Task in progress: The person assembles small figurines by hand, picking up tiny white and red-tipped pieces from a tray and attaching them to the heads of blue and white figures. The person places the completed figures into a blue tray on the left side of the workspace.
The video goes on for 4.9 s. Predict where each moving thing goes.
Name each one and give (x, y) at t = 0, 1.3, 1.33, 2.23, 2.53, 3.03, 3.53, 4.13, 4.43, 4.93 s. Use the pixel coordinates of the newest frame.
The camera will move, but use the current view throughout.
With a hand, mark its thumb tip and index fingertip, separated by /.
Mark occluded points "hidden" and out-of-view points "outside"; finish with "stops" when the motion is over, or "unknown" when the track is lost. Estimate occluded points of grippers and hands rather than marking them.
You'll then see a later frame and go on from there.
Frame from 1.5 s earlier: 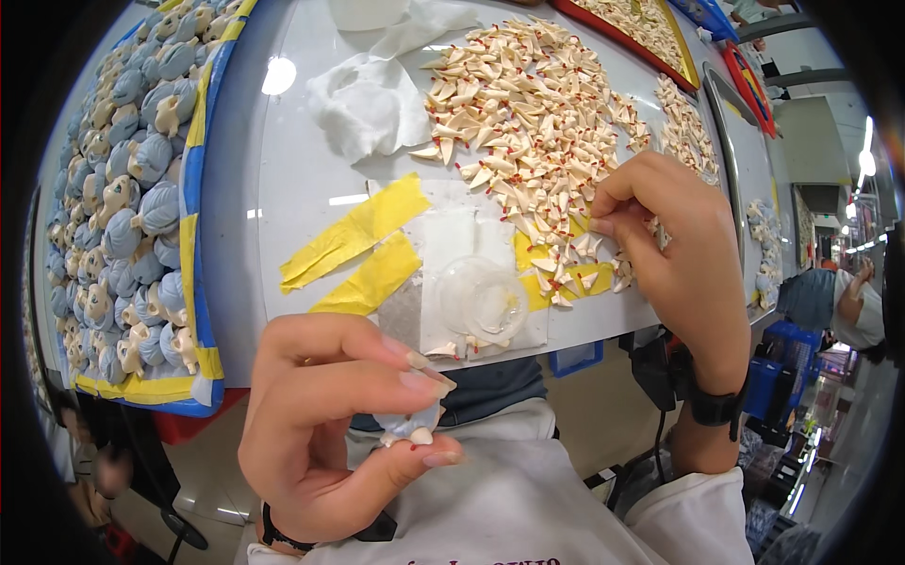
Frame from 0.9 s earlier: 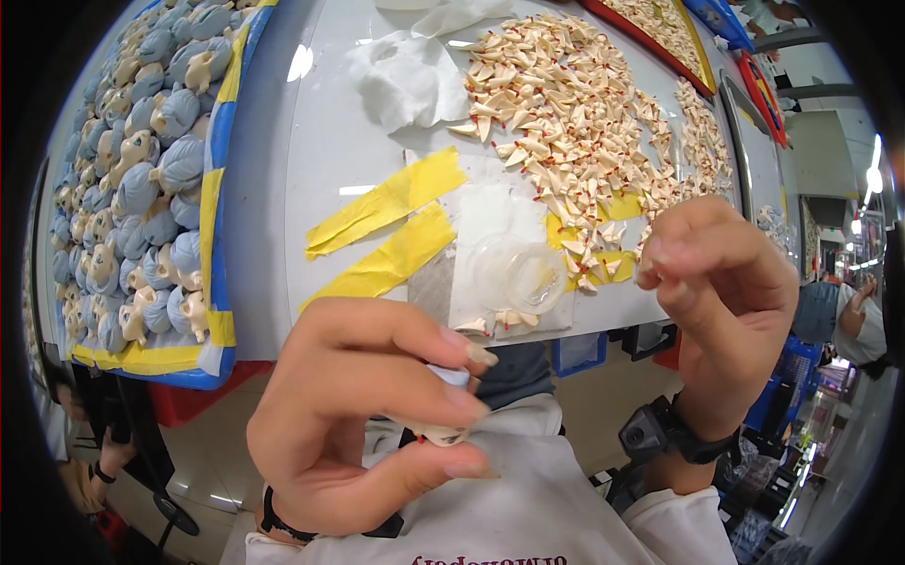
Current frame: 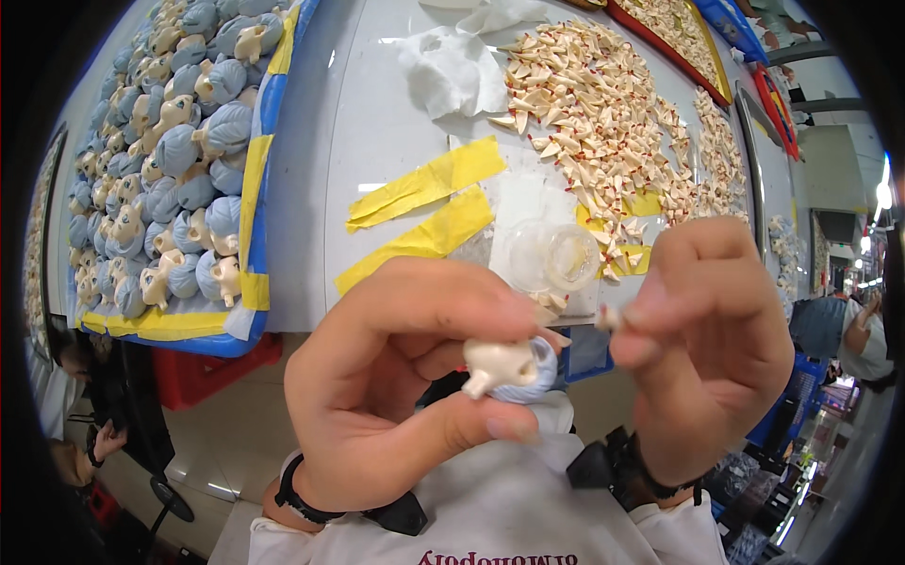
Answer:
blue-haired doll head: (512, 370) (783, 247) (783, 247) hidden hidden hidden hidden hidden hidden hidden
blue-haired doll head: hidden (108, 169) (108, 169) (449, 382) (465, 370) (463, 361) (475, 351) (521, 406) (451, 378) (427, 349)
red-tipped cream ear piece: hidden hidden hidden (749, 238) (725, 287) (713, 239) (571, 264) (545, 419) (465, 413) hidden
left hand: (568, 438)/(490, 299) (127, 159)/(135, 144) (110, 168)/(121, 152) (467, 440)/(418, 356) (493, 429)/(430, 334) (497, 437)/(447, 310) (512, 441)/(468, 304) (540, 465)/(501, 365) (512, 432)/(444, 333) (486, 417)/(434, 357)
right hand: (584, 336)/(630, 320) (783, 278)/(790, 252) (775, 266)/(780, 239) (754, 242)/(755, 225) (728, 308)/(729, 278) (722, 243)/(731, 224) (607, 262)/(612, 233) (535, 389)/(582, 403) (647, 298)/(692, 258) (678, 199)/(681, 187)

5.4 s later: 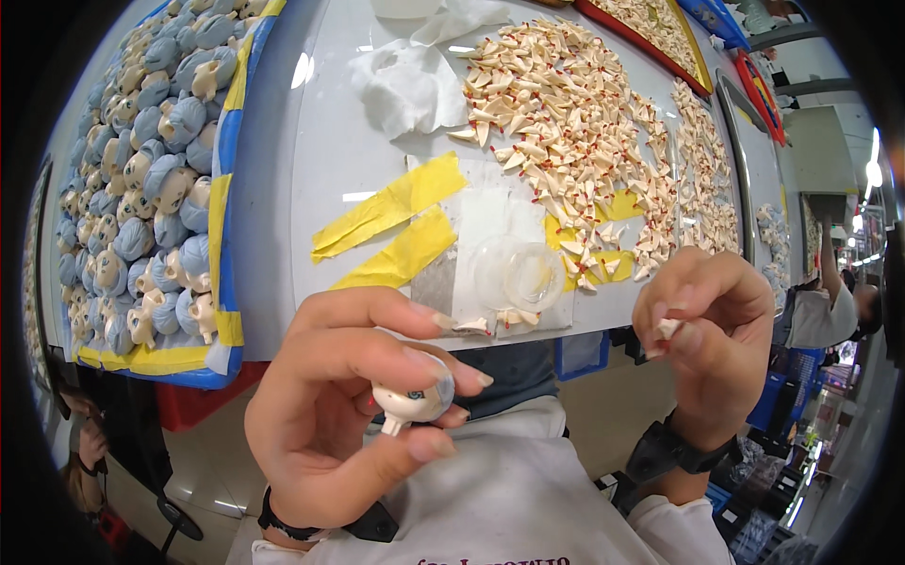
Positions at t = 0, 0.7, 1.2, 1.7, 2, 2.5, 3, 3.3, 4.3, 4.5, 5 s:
blue-haired doll head: (414, 393) (422, 422) (443, 413) (485, 419) (482, 432) (785, 259) hidden hidden hidden hidden hidden
blue-haired doll head: hidden hidden hidden hidden hidden hidden hidden (94, 265) (379, 403) stops
red-tipped cream ear piece: hidden hidden (403, 410) (443, 420) (444, 436) hidden hidden hidden hidden hidden hidden
red-tipped cream ear piece: (666, 328) (650, 235) (552, 290) (520, 422) (509, 429) hidden hidden hidden hidden hidden hidden
left hand: (477, 468)/(401, 358) (465, 494)/(406, 398) (474, 487)/(418, 373) (515, 503)/(457, 362) (505, 500)/(457, 378) (220, 341)/(130, 245) (133, 264)/(125, 207) (93, 283)/(87, 241) (352, 421)/(346, 379) (345, 418)/(346, 383) (348, 408)/(354, 383)
right hand: (678, 329)/(681, 294) (655, 247)/(680, 229) (575, 304)/(585, 287) (532, 436)/(561, 406) (526, 423)/(538, 426) (764, 267)/(769, 243) (732, 242)/(733, 215) (727, 221)/(731, 213) (700, 249)/(703, 221) (685, 242)/(685, 224) (715, 216)/(711, 199)

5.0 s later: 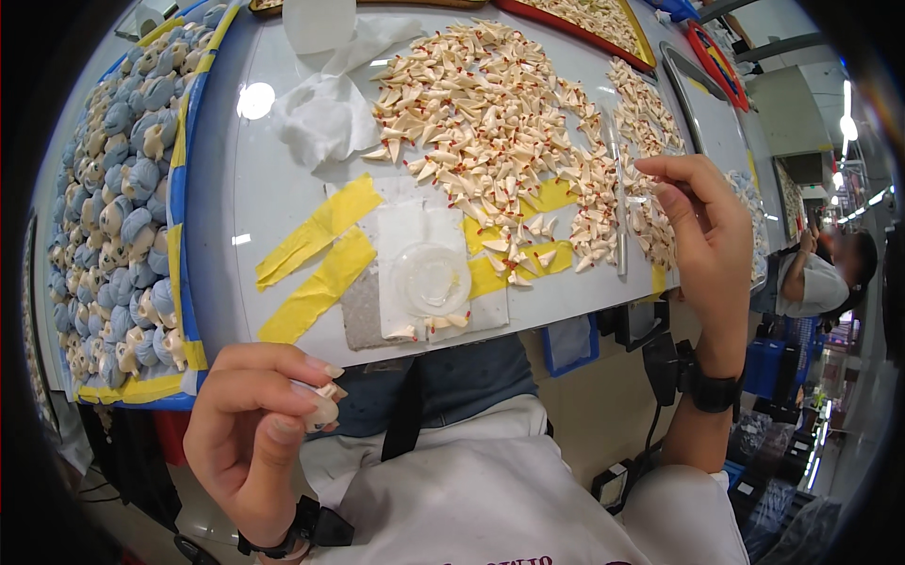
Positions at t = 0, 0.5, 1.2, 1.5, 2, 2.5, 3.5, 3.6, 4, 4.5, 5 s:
blue-haired doll head: (318, 408) (328, 416) (322, 405) (315, 419) (378, 416) (372, 415) (353, 390) (332, 386) (303, 386) (325, 412) (341, 422)
red-tipped cream ear piece: hidden (665, 242) (610, 239) (578, 228) (475, 283) (456, 301) (375, 407) (352, 403) (319, 405) (339, 433) (351, 440)
red-tipped cream ear piece: hidden hidden hidden hidden hidden hidden (562, 180) (570, 168) (660, 194) (599, 197) (634, 312)
left hand: (286, 416)/(299, 395) (290, 426)/(308, 402) (352, 457)/(308, 360) (331, 465)/(311, 389) (390, 471)/(368, 424) (405, 480)/(360, 390) (415, 452)/(331, 352) (404, 449)/(315, 346) (375, 468)/(285, 344) (377, 472)/(317, 373) (387, 468)/(333, 388)
right hand: (663, 190)/(656, 173) (669, 242)/(657, 222) (611, 258)/(638, 229) (576, 231)/(607, 204) (509, 269)/(503, 246) (445, 288)/(460, 291) (588, 182)/(584, 162) (594, 169)/(595, 157) (663, 210)/(675, 197) (609, 202)/(610, 183) (616, 321)/(639, 286)

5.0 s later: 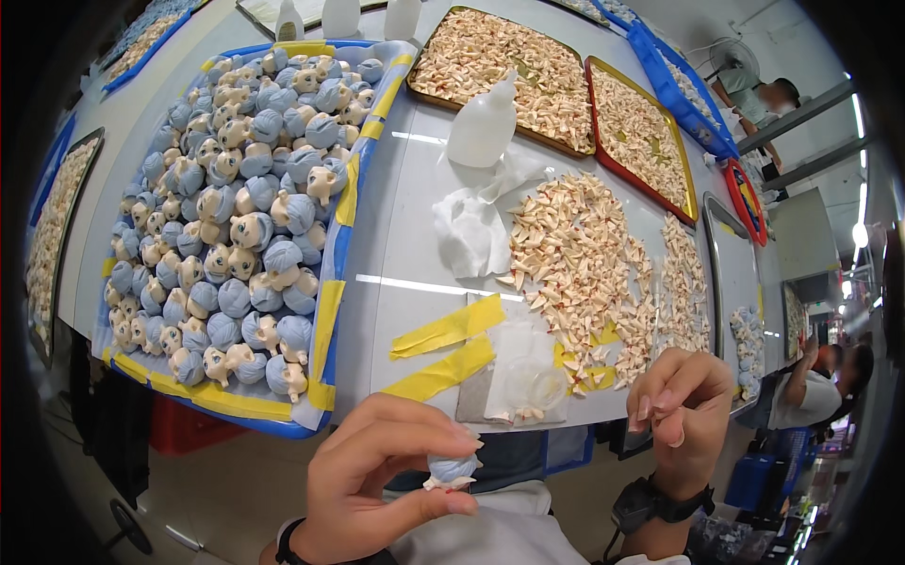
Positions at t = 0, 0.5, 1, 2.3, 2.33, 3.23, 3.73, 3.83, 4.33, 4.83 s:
blue-haired doll head: (452, 469) (449, 469) (441, 448) (668, 398) (711, 366) hidden hidden hidden hidden hidden
blue-haired doll head: hidden hidden hidden hidden hidden hidden (179, 270) (173, 308) (459, 467) (482, 457)
red-tipped cream ear piece: (655, 417) (613, 374) (564, 385) hidden hidden hidden hidden hidden hidden hidden
red-tipped cream ear piece: hidden hidden hidden hidden hidden (678, 312) (725, 312) (729, 335) (595, 383) (541, 382)
left hand: (479, 505)/(454, 444) (483, 526)/(459, 437) (480, 511)/(454, 451) (445, 472)/(425, 426) (385, 452)/(358, 404) (217, 274)/(225, 250) (176, 285)/(181, 258) (166, 324)/(156, 282) (485, 511)/(440, 442) (511, 511)/(481, 431)
right hand: (644, 421)/(660, 402) (609, 383)/(628, 367) (585, 391)/(591, 385) (670, 413)/(671, 367) (708, 375)/(712, 348) (688, 316)/(692, 310) (729, 317)/(730, 309) (735, 334)/(737, 325) (609, 385)/(619, 370) (561, 370)/(561, 362)

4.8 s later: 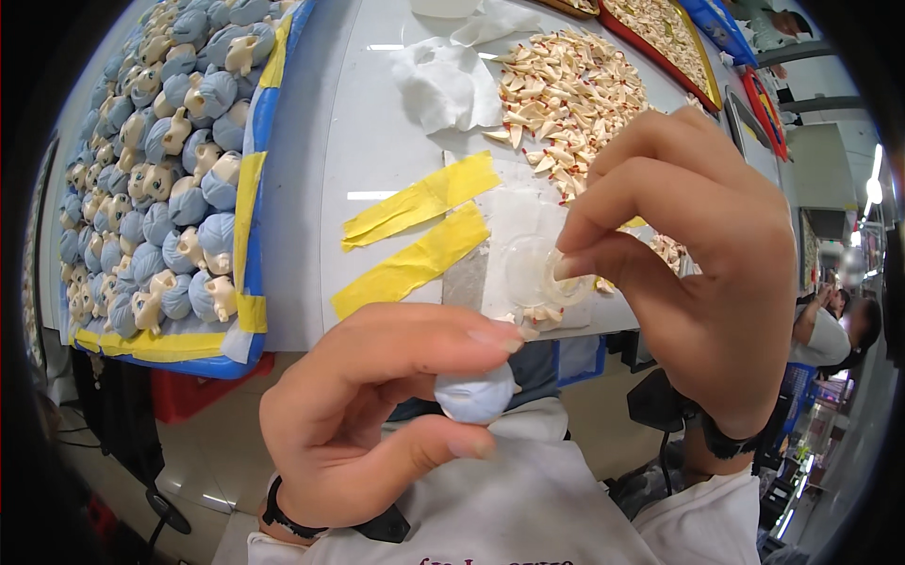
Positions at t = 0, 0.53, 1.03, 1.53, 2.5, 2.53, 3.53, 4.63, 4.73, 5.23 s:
blue-haired doll head: (474, 391) (523, 402) (513, 419) (434, 387) (432, 416) (434, 416) (484, 423) (540, 458) (659, 382) (775, 262)
red-tipped cream ear piece: (560, 268) (560, 455) (543, 422) (462, 396) (403, 425) (404, 426) (439, 428) hidden hidden hidden
red-tipped cream ear piece: hidden hidden hidden (600, 157) (595, 272) (587, 274) (526, 419) (566, 460) hidden hidden
left hand: (522, 477)/(472, 349) (536, 456)/(523, 365) (524, 449)/(501, 395) (481, 438)/(432, 349) (486, 473)/(433, 400) (480, 471)/(434, 408) (511, 471)/(454, 363) (546, 469)/(545, 445) (548, 467)/(549, 449) (108, 290)/(84, 239)
right hand: (587, 252)/(590, 234) (562, 424)/(606, 425) (592, 359)/(633, 355) (635, 159)/(626, 142) (618, 279)/(639, 265) (616, 277)/(637, 265) (522, 440)/(566, 415) (521, 541)/(563, 405) (538, 506)/(567, 376) (774, 278)/(778, 252)

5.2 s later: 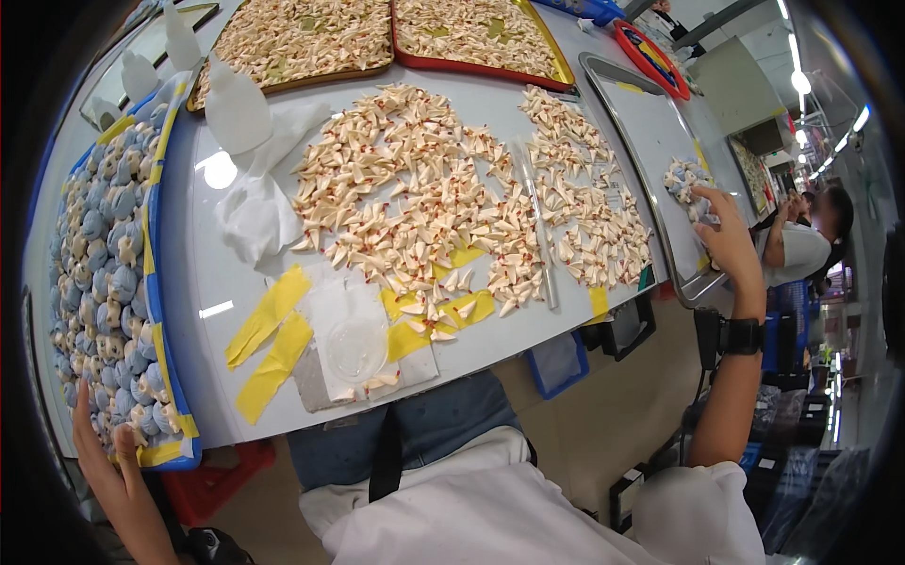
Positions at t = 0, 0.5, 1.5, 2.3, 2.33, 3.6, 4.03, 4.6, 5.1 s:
blue-haired doll head: hidden hidden (85, 339) (309, 468) (311, 472) (377, 497) (312, 458) (298, 458) (318, 466)
red-tipped cream ear piece: hidden (598, 204) (651, 209) (370, 338) (361, 347) (385, 499) (327, 474) (281, 470) hidden
red-tipped cream ear piece: hidden hidden hidden hidden hidden hidden hidden (514, 222) (506, 327)
left hand: (108, 422)/(81, 387) (129, 360)/(117, 326) (90, 335)/(79, 324) (337, 489)/(306, 448) (339, 488)/(312, 450) (418, 519)/(349, 466) (382, 521)/(293, 434) (371, 507)/(283, 426) (381, 529)/(316, 484)
right hand: (705, 226)/(700, 198) (613, 214)/(610, 199) (662, 209)/(663, 203) (399, 320)/(377, 311) (391, 327)/(368, 321) (405, 461)/(382, 501) (510, 239)/(494, 204) (525, 216)/(520, 207) (503, 342)/(511, 299)

